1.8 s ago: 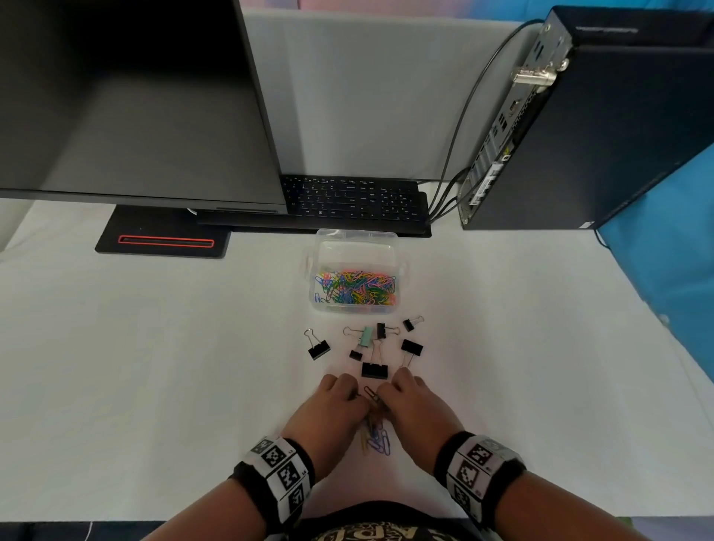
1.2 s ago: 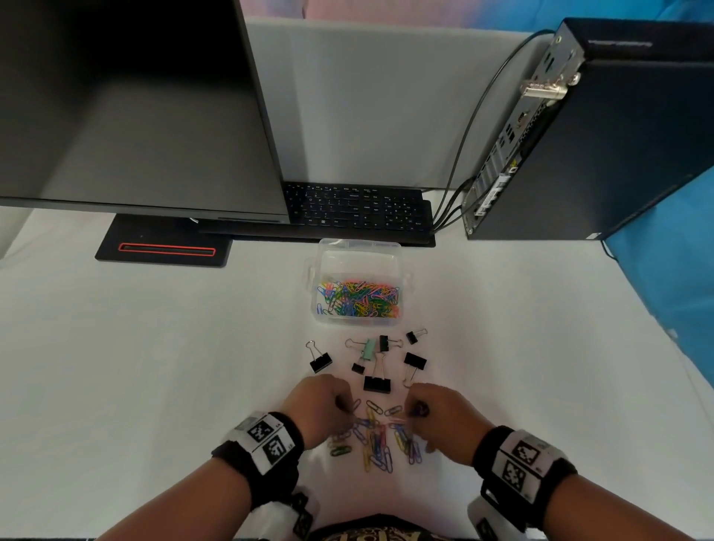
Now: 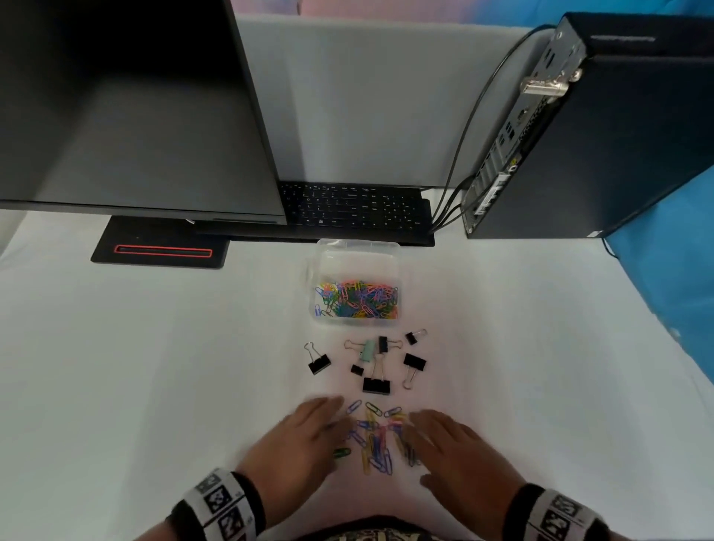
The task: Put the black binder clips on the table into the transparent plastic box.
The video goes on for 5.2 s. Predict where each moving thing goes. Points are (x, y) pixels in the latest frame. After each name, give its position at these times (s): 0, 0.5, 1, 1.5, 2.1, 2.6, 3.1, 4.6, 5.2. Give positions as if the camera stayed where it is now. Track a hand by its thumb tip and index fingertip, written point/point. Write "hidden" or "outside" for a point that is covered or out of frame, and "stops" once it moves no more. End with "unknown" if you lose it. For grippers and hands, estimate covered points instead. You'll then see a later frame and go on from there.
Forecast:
left hand: (331, 469)/(349, 423) (342, 483)/(350, 434) (367, 444)/(361, 421) (339, 420)/(348, 411) (330, 412)/(337, 414) (332, 291)/(343, 279) (345, 456)/(346, 394) (316, 356)/(325, 352) (315, 442)/(333, 420)
right hand: (429, 504)/(409, 436) (418, 495)/(406, 431) (380, 445)/(383, 422) (408, 420)/(398, 416) (424, 422)/(422, 420) (383, 300)/(382, 285) (402, 476)/(408, 412) (411, 351)/(411, 348) (431, 451)/(414, 424)

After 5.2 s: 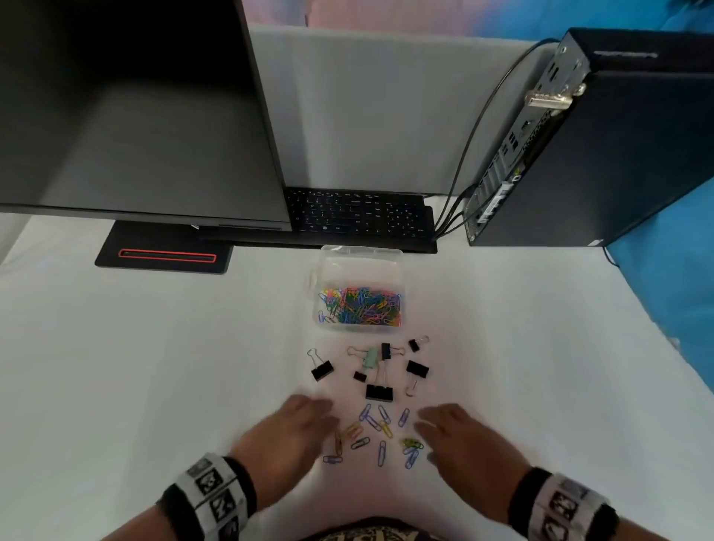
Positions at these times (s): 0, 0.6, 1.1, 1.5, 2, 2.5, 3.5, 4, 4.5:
colored paper clips: (376, 436) (372, 465) (369, 456) (369, 451) (382, 453) stops
left hand: (318, 449)/(336, 427) (336, 474)/(352, 457) (330, 447)/(350, 438) (342, 424)/(354, 420) (333, 427)/(339, 423) (352, 311)/(365, 298) (331, 429)/(344, 396) (364, 423)/(363, 390) (343, 474)/(352, 446)
right hand: (434, 459)/(417, 431) (431, 502)/(409, 454) (411, 445)/(402, 439) (402, 429)/(385, 414) (424, 433)/(421, 431) (391, 305)/(388, 292) (407, 369)/(387, 346) (454, 348)/(442, 336) (434, 495)/(402, 446)

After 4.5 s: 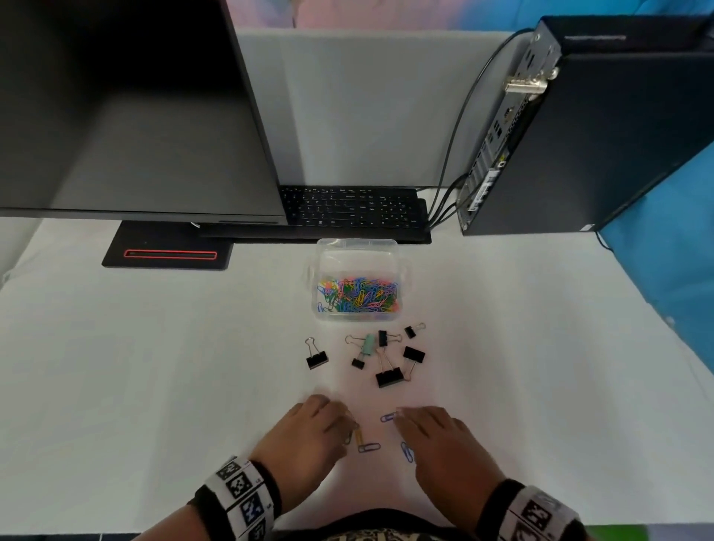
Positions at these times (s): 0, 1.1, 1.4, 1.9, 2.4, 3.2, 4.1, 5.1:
colored paper clips: (379, 437) (375, 424) (380, 427) (373, 425) stops
left hand: (343, 455)/(351, 429) (335, 424)/(341, 384) (357, 418)/(370, 393) (355, 404)/(360, 401) (344, 406)/(345, 402) (330, 423)/(350, 415) (322, 378)/(327, 378) (344, 426)/(341, 424)
right hand: (431, 472)/(400, 427) (412, 432)/(407, 413) (393, 427)/(393, 411) (391, 409)/(382, 404) (396, 412)/(386, 411) (378, 406)/(379, 399) (391, 397)/(390, 400) (396, 433)/(400, 420)

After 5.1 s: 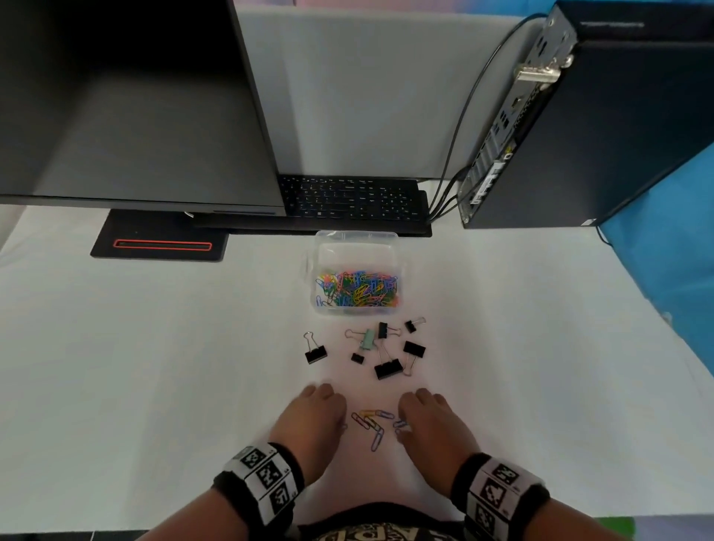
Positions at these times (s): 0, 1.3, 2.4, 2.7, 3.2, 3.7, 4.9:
colored paper clips: (375, 424) (380, 429) (404, 427) (405, 428) (362, 430) hidden hidden
left hand: (343, 421)/(340, 420) (348, 418)/(358, 412) (338, 475)/(372, 461) (340, 441)/(363, 433) (311, 434)/(316, 426) (351, 281)/(347, 282) (325, 395)/(342, 376)
right hand: (396, 428)/(400, 416) (401, 429)/(392, 423) (412, 427)/(406, 424) (414, 432)/(406, 426) (370, 429)/(366, 423) (373, 441)/(361, 427) (408, 324)/(411, 315)

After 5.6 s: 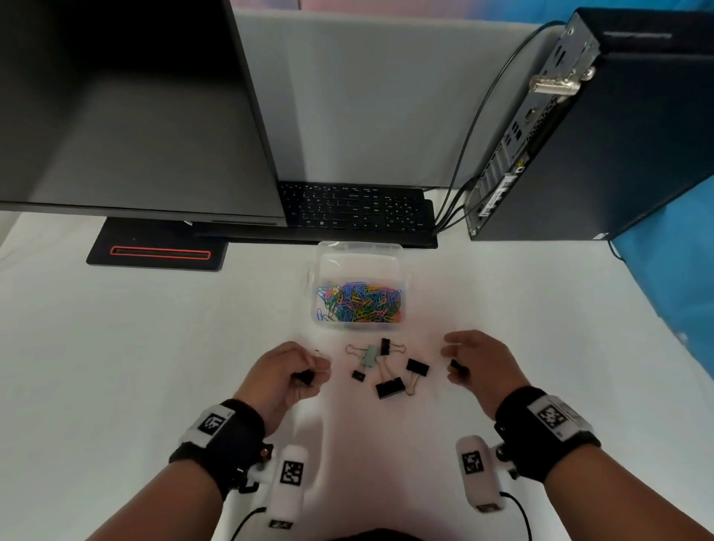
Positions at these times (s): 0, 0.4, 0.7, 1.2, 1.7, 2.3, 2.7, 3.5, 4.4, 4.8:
medium black binder clip: (305, 377) hidden hidden hidden hidden (357, 384) (362, 379) hidden hidden hidden
medium black binder clip: (417, 367) (428, 371) (437, 375) (453, 381) hidden hidden hidden hidden hidden hidden
large black binder clip: (389, 387) (389, 387) (389, 387) (389, 387) (388, 388) (441, 380) hidden hidden (410, 315) (355, 258)
left hand: (309, 370)/(312, 363) (358, 362)/(359, 355) (378, 372)/(381, 341) (369, 365)/(364, 364) (352, 365)/(355, 358) (320, 375)/(319, 364) (363, 378)/(360, 361) (364, 376)/(358, 366) (351, 404)/(349, 394) (344, 403)/(353, 400)
right hand: (456, 355)/(445, 343) (405, 351)/(424, 355) (406, 361)/(419, 353) (438, 356)/(435, 360) (371, 390)/(395, 369) (435, 370)/(425, 365) (387, 358)/(385, 328) (398, 367)/(403, 358) (392, 297)/(397, 299) (356, 267)/(355, 252)

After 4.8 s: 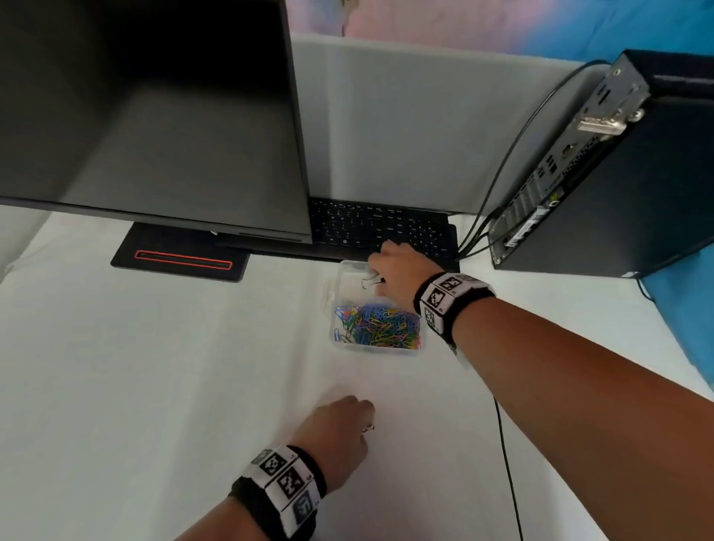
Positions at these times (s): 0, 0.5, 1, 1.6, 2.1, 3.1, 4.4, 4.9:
left hand: (357, 430)/(366, 427) (383, 279)/(390, 277) (345, 295)/(368, 292) (347, 291)/(352, 286) (359, 279)/(354, 282) (335, 337)/(345, 328) (367, 288)/(362, 292) (370, 291)/(371, 297)
right hand: (377, 288)/(377, 273) (445, 373)/(444, 353) (469, 422)/(462, 404) (476, 424)/(465, 405) (477, 426)/(467, 407) (545, 357)/(542, 336) (522, 470)/(531, 436) (531, 490)/(520, 452)

